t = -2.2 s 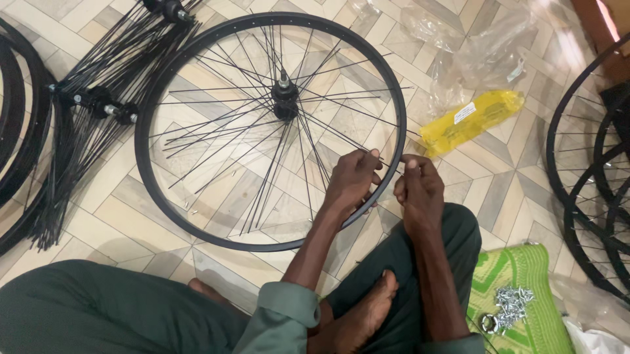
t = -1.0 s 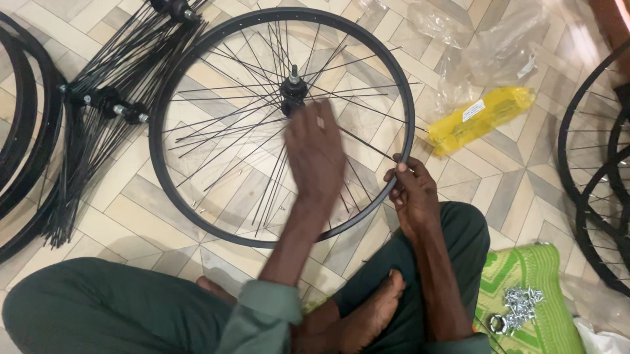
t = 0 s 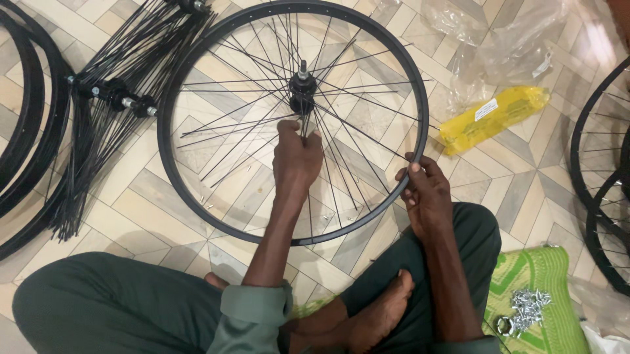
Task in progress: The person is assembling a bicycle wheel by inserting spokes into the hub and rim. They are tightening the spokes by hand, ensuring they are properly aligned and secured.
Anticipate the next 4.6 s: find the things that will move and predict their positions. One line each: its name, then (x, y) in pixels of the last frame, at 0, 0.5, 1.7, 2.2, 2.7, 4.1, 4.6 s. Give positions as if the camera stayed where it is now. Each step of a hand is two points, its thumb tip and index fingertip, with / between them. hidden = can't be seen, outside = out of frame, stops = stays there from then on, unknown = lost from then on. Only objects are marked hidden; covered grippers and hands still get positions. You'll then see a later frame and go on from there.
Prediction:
left hand: (317, 133)/(296, 127) (302, 135)/(272, 116) (377, 179)/(373, 182) (399, 150)/(393, 157) (396, 147)/(390, 157) (397, 152)/(389, 164) (395, 149)/(389, 163)
right hand: (414, 164)/(407, 158) (413, 164)/(406, 157) (421, 150)/(411, 143) (437, 178)/(440, 158) (441, 173)/(438, 167) (420, 169)/(413, 171) (425, 170)/(413, 169)

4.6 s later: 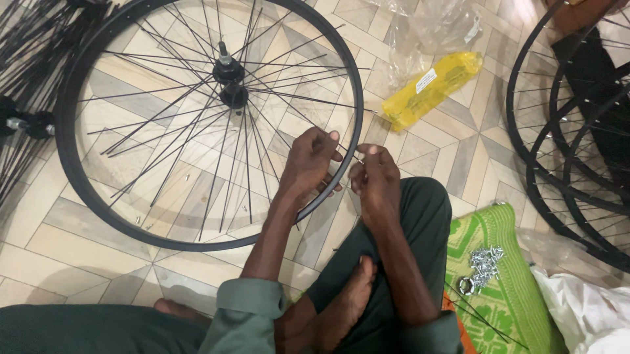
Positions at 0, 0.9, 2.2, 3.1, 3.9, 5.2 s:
black spoked bicycle wheel: (215, 111) (222, 109) (228, 103) stops
left hand: (336, 134)/(333, 148) (287, 127)/(276, 124) (274, 121)/(277, 119) (299, 131)/(286, 128) (194, 98)/(194, 86) (344, 127)/(343, 139)
right hand: (371, 150)/(359, 150) (349, 158)/(340, 155) (353, 154)/(345, 148) (350, 146)/(344, 140) (347, 154)/(345, 146) (390, 154)/(385, 141)

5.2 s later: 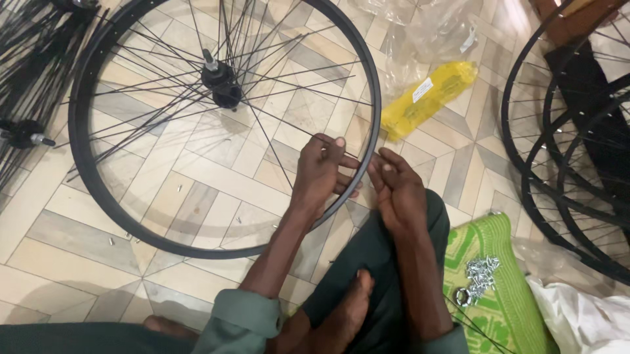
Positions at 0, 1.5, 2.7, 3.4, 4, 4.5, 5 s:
left hand: (341, 139)/(341, 151) (343, 130)/(343, 146) (366, 154)/(356, 128) (356, 148)/(357, 124) (358, 152)/(357, 126) (356, 151)/(357, 126) (343, 153)/(339, 120)
right hand: (388, 165)/(382, 152) (367, 159)/(376, 149) (365, 165)/(369, 152) (362, 169)/(368, 155) stops

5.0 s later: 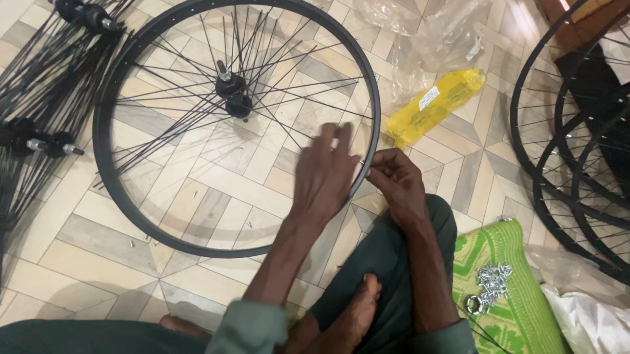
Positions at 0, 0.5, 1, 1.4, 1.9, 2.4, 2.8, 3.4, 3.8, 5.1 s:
black spoked bicycle wheel: (236, 118) (238, 121) (236, 119) (232, 121) (226, 121) (223, 121) (222, 122) (227, 120) (228, 120) (243, 120)
handful of silver spoke nipples: hidden hidden (493, 286) (515, 299) (446, 210) (387, 189) (384, 182) (385, 177) stops
left hand: (349, 159)/(344, 128) (346, 161)/(344, 169) (347, 149)/(347, 160) (343, 146)/(345, 156) (340, 147)/(343, 156) (340, 145)/(340, 154) (340, 144)/(340, 153) (340, 146)/(339, 155) (339, 148)/(338, 156) (363, 165)/(362, 140)
right hand: (369, 174)/(373, 163) (446, 196)/(451, 185) (484, 288)/(500, 281) (513, 288)/(518, 285) (474, 195)/(469, 191) (393, 171)/(390, 166) (383, 171)/(384, 168) (368, 178)/(377, 172) stops

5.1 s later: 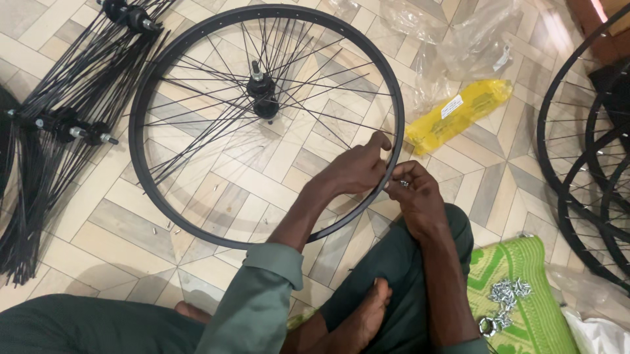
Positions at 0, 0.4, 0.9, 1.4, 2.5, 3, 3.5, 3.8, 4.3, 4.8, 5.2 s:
black spoked bicycle wheel: (266, 120) (265, 120) (269, 119) (268, 121) (268, 140) (282, 124) (281, 124) (280, 125) (280, 126) (276, 128) (274, 128)
left hand: (381, 171)/(382, 146) (387, 165)/(386, 144) (305, 130)/(303, 110) (241, 105)/(240, 95) (253, 102)/(248, 99) (283, 131)/(280, 139) (297, 136)/(289, 134) (304, 148)/(301, 146) (272, 146)/(286, 144) (358, 161)/(336, 152) (372, 167)/(376, 182)
right hand: (386, 186)/(393, 176) (386, 187)/(394, 177) (396, 172)/(395, 171) (387, 174)/(386, 167) (379, 151)/(381, 157) (397, 128)/(402, 140) (393, 130)/(398, 139) (393, 132)/(399, 141) (392, 131)/(396, 141) (408, 127)/(390, 139) (434, 130)/(395, 137)

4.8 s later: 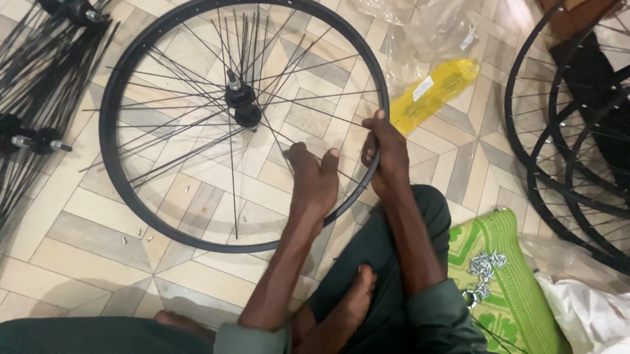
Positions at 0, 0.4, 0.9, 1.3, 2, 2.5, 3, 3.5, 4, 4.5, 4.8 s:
black spoked bicycle wheel: (245, 120) (244, 120) (233, 131) (229, 133) (232, 133) stops
left hand: (333, 149)/(311, 141) (347, 153)/(352, 168) (350, 132)/(357, 144) (349, 132)/(352, 143) (348, 131)/(352, 143) (349, 133)/(351, 143) (349, 134)/(351, 145) (348, 132)/(352, 143) (348, 134)/(351, 145) (350, 136)/(350, 147) (355, 143)/(337, 146)
right hand: (380, 110)/(363, 124) (406, 112)/(368, 122) (409, 143)/(407, 135) (404, 145)/(399, 146) (386, 158)/(390, 152) (383, 160)/(389, 152) (381, 158)/(382, 155) (387, 159)/(391, 153) (383, 164)/(389, 156) (382, 164)/(388, 157) (380, 167)/(383, 160)

